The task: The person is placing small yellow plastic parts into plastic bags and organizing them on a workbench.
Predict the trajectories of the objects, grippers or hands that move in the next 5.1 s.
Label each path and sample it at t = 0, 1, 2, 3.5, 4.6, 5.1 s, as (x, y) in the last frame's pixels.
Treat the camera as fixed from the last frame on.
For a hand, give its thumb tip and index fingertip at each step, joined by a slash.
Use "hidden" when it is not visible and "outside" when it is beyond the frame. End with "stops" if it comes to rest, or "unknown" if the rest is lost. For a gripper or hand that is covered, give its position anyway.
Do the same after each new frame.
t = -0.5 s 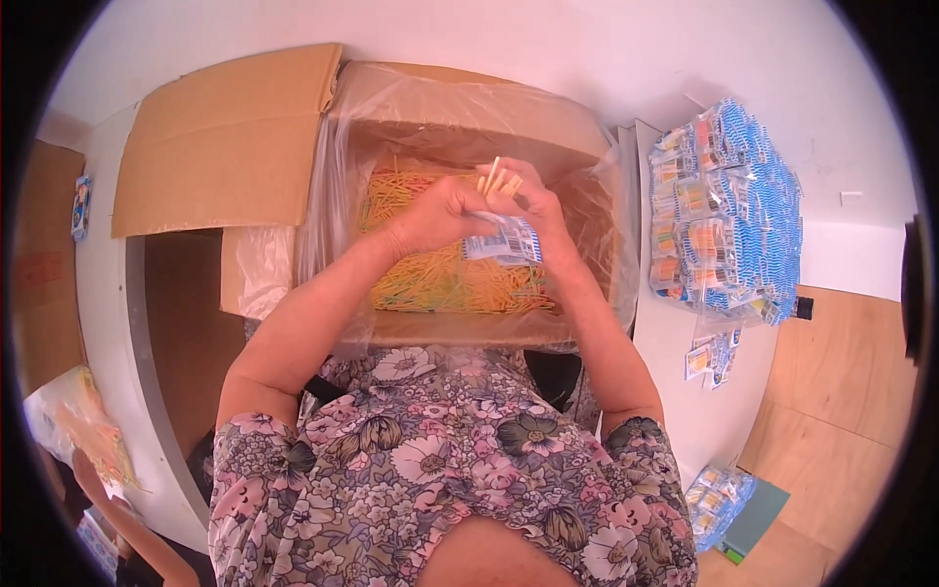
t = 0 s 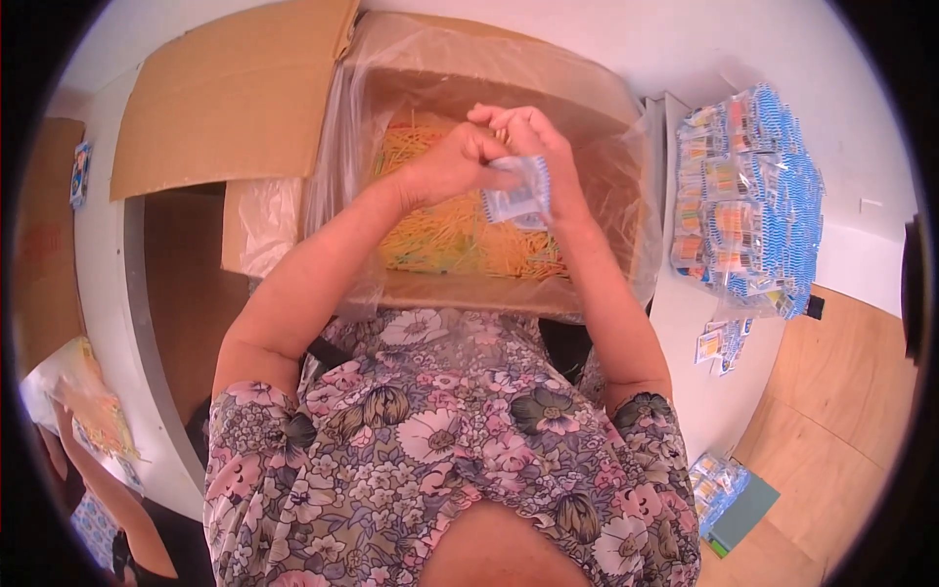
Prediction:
clear plastic bag with blue striped edge: (518, 191) (517, 134) (529, 184) (528, 217) (539, 193) (531, 198)
bundle of yellow plastic sticks: (502, 136) (490, 96) (509, 129) (554, 168) (605, 224) (592, 214)
left hand: (515, 186)/(523, 184) (499, 136)/(509, 131) (512, 165)/(521, 155) (516, 217)/(528, 210) (514, 185)/(519, 181) (513, 190)/(521, 190)
right hand: (510, 127)/(494, 118) (476, 184)/(475, 182) (522, 169)/(509, 166) (531, 153)/(539, 162) (598, 181)/(603, 198) (588, 181)/(597, 197)

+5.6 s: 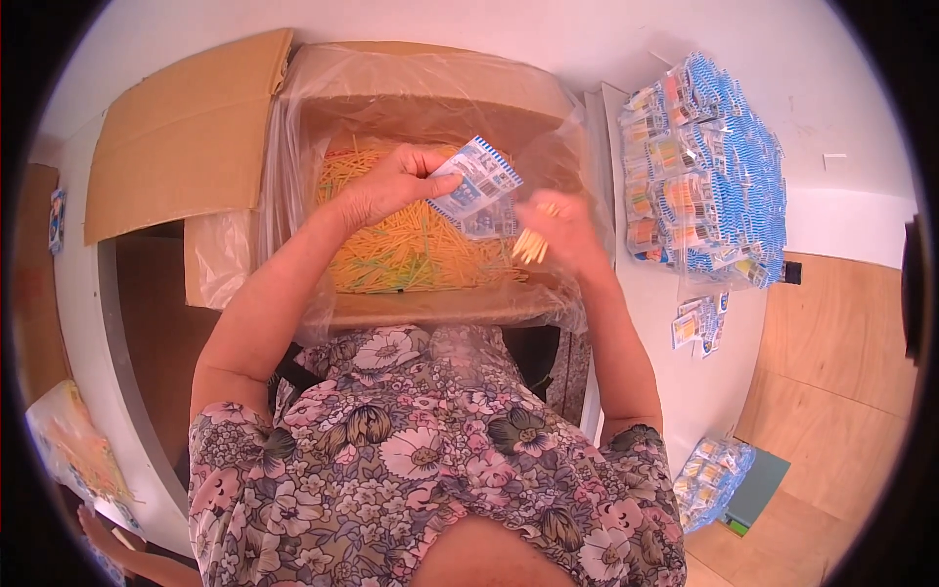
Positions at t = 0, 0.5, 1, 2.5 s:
clear plastic bag with blue striped edge: (478, 188) (482, 208) stops
bundle of yellow plastic sticks: (536, 235) (518, 182) (514, 171) (531, 187)
left hand: (458, 184)/(470, 183) (457, 201)/(467, 193) stops
right hand: (513, 220)/(524, 233) (506, 144)/(515, 164) (501, 139)/(516, 159) (517, 159)/(531, 173)

